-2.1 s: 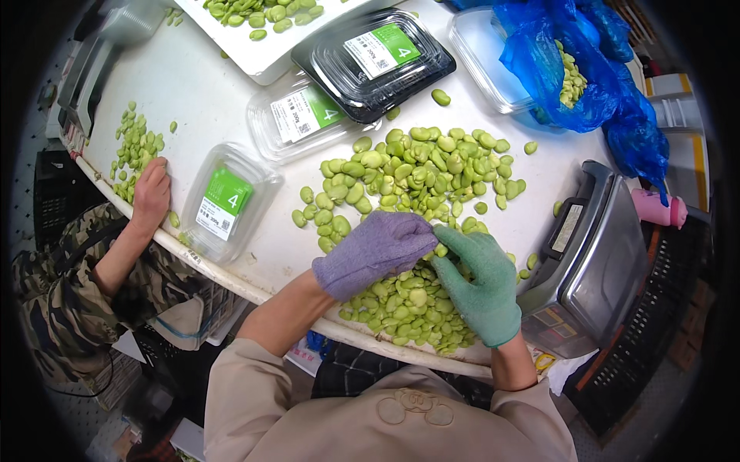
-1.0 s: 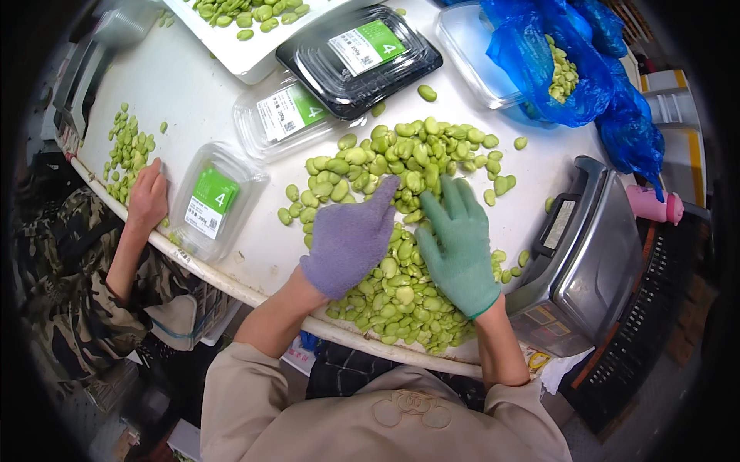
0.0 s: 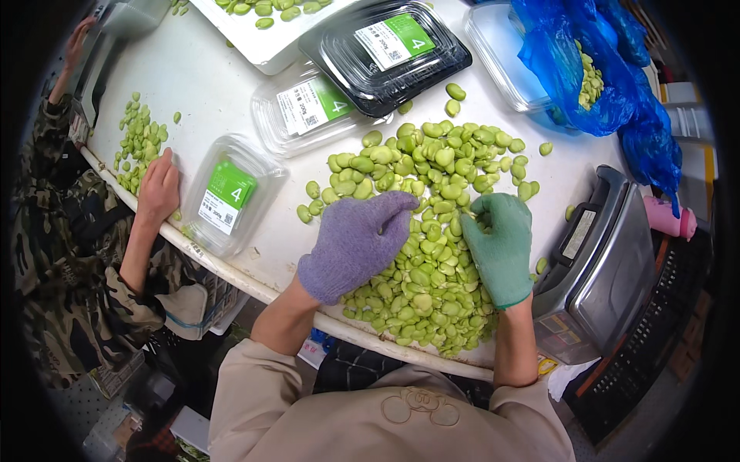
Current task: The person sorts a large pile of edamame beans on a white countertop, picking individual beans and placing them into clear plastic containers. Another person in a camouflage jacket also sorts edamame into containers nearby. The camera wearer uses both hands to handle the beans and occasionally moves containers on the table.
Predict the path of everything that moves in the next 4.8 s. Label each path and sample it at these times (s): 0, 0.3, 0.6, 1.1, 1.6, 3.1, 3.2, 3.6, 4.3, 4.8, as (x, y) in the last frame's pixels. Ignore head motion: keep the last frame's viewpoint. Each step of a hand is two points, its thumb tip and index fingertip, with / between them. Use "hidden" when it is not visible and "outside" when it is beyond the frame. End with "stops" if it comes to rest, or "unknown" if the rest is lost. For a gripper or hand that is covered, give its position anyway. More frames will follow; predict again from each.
large pile of green beans: (425, 234) (431, 235) (431, 235) (423, 236) (429, 236) (421, 238) (418, 239) (410, 244) stops
left hand: (399, 213)/(410, 204) (402, 213)/(411, 205) (410, 213)/(415, 203) (380, 188)/(381, 175) (401, 223)/(396, 220) (355, 189)/(366, 193) (331, 188)/(349, 187) (264, 170)/(299, 182) (314, 222)/(305, 204) (339, 232)/(329, 210)
right hand: (468, 215)/(476, 206) (475, 234)/(480, 219) (539, 236)/(547, 221) (480, 208)/(473, 179) (486, 238)/(482, 220) (462, 198)/(460, 181) (455, 193)/(453, 171) (425, 237)/(421, 214) (402, 212)/(385, 199) (450, 211)/(429, 193)

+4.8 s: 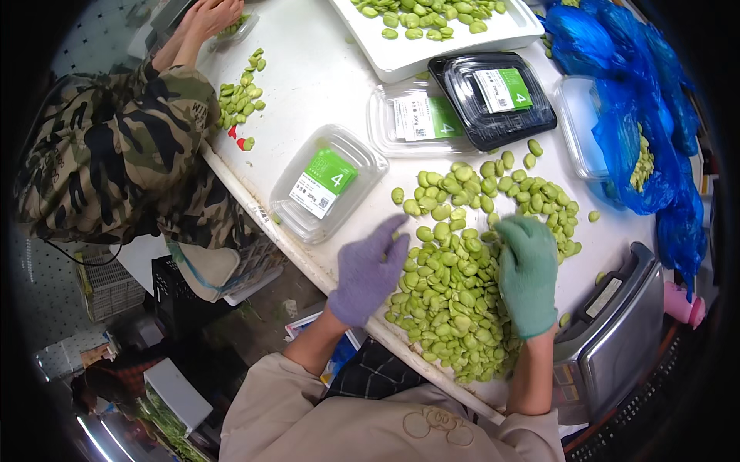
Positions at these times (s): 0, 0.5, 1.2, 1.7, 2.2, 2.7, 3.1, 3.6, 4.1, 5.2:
large pile of green beans: (465, 273) (472, 276) (479, 278) (474, 271) (479, 274) (474, 273) (481, 278) (479, 271) (473, 274) (469, 275)
left hand: (407, 239)/(404, 217) (433, 237)/(425, 215) (479, 192)/(479, 176) (474, 195)/(471, 179) (463, 183)/(468, 164) (467, 197)/(467, 186) (468, 195)/(468, 185) (470, 190)/(471, 180) (469, 192)/(469, 180) (492, 230)/(491, 223)
right hand: (509, 246)/(497, 226) (459, 254)/(459, 221) (529, 202)/(540, 181) (508, 233)/(511, 212) (488, 219)/(495, 196) (511, 254)/(525, 232) (547, 210)/(561, 198) (502, 284)/(505, 263) (523, 219)/(523, 211) (495, 241)/(502, 228)

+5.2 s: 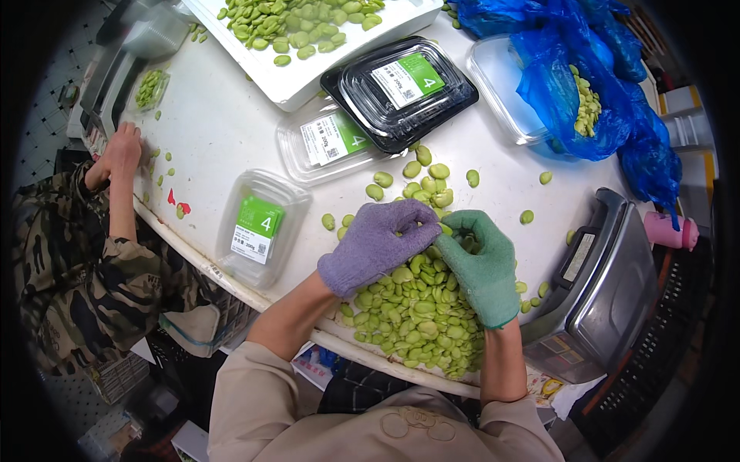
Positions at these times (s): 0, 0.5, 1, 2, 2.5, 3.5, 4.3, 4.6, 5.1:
left hand: (432, 229)/(431, 222) (429, 217)/(423, 222) (425, 207)/(420, 210) (437, 232)/(433, 235) (412, 204)/(412, 200) (396, 201)/(392, 193) (392, 194)/(389, 189) (389, 193)/(386, 186) (387, 192)/(382, 184)
right hand: (439, 240)/(444, 223) (457, 229)/(455, 207) (475, 241)/(469, 228) (451, 248)/(453, 237) (631, 157)/(635, 141) (481, 211)/(475, 184) (490, 208)/(496, 185) (466, 272)/(462, 238) (486, 298)/(509, 257)

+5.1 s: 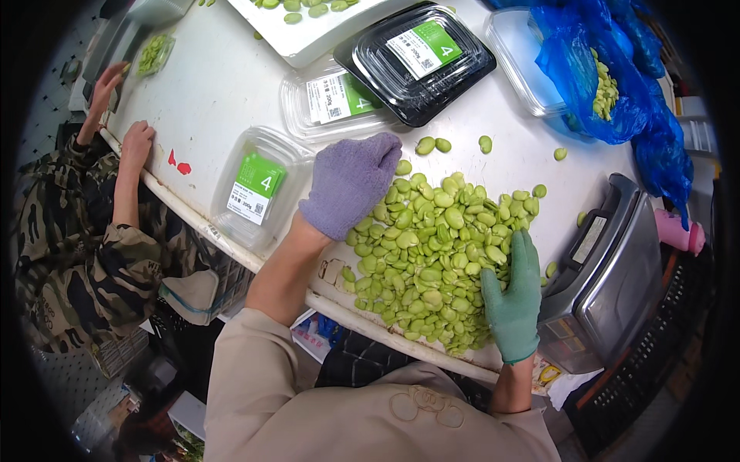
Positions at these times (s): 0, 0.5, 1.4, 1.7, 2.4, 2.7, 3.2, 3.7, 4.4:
large pile of green beans: (432, 259) (440, 256) (428, 255) (449, 258) (436, 257) (443, 251) (447, 250) (442, 237) (448, 230)
left hand: (398, 153)/(393, 145) (436, 240)/(440, 221) (379, 234)/(379, 221) (367, 229)/(365, 215) (349, 246)/(331, 219) (404, 253)/(392, 223) (398, 277)/(375, 226) (415, 330)/(403, 275) (416, 267)/(401, 211)
right hand: (493, 273)/(519, 233) (480, 278)/(501, 243) (460, 251)/(462, 235) (598, 203)/(608, 181) (510, 247)/(541, 213) (462, 254)/(498, 206) (487, 318)/(521, 261) (434, 329)/(474, 293) (467, 265)/(505, 214)

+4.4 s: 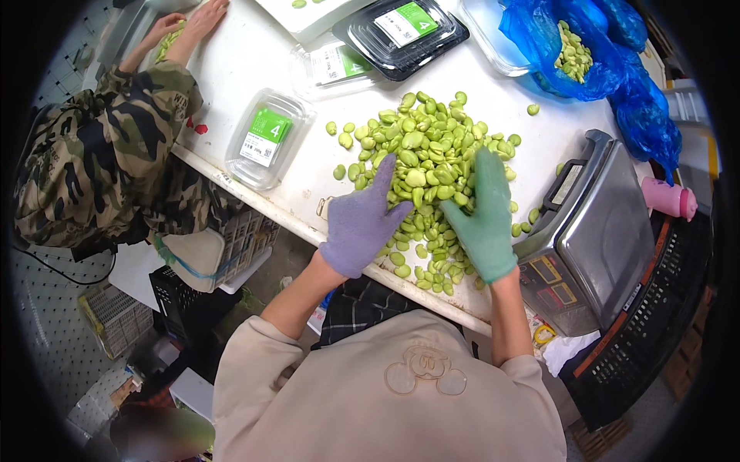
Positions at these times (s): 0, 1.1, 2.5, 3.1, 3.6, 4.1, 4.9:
clear empty plastic container: (497, 30) (497, 30) (497, 30) (497, 30) (488, 35) (487, 21) (504, 97)
left hand: (401, 209)/(385, 156) (384, 240)/(378, 233) (303, 325)/(302, 323) (413, 108)/(407, 98) (474, 37)/(453, 43) (465, 19)/(451, 34) (492, 63)/(486, 65)
right hand: (448, 206)/(477, 156) (447, 247)/(445, 232) (424, 282)/(409, 266) (459, 290)/(455, 273) (479, 283)/(477, 266) (472, 277)/(469, 257) (464, 276)/(460, 259)

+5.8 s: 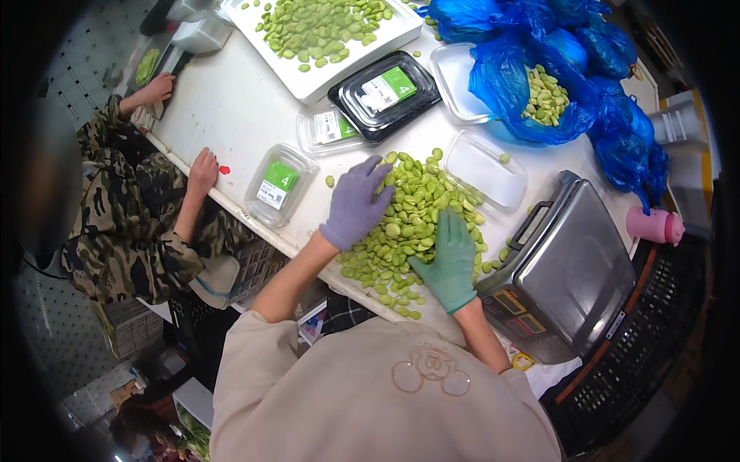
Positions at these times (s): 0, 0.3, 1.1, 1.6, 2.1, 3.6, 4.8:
large pile of green beans: (409, 226) (407, 224) (404, 218) (404, 218) (404, 218) (410, 223) (426, 228)
left hand: (391, 189)/(388, 166) (396, 213)/(390, 188) (417, 241)/(412, 227) (427, 245)/(426, 237) (400, 252)/(408, 250) (418, 222)/(403, 193) (459, 157)/(451, 143)
right hand: (415, 258)/(443, 211) (430, 242)/(439, 217) (439, 239)/(434, 230) (433, 253)/(431, 233) (416, 261)/(409, 241) (411, 248)/(428, 206) (490, 190)/(497, 168)

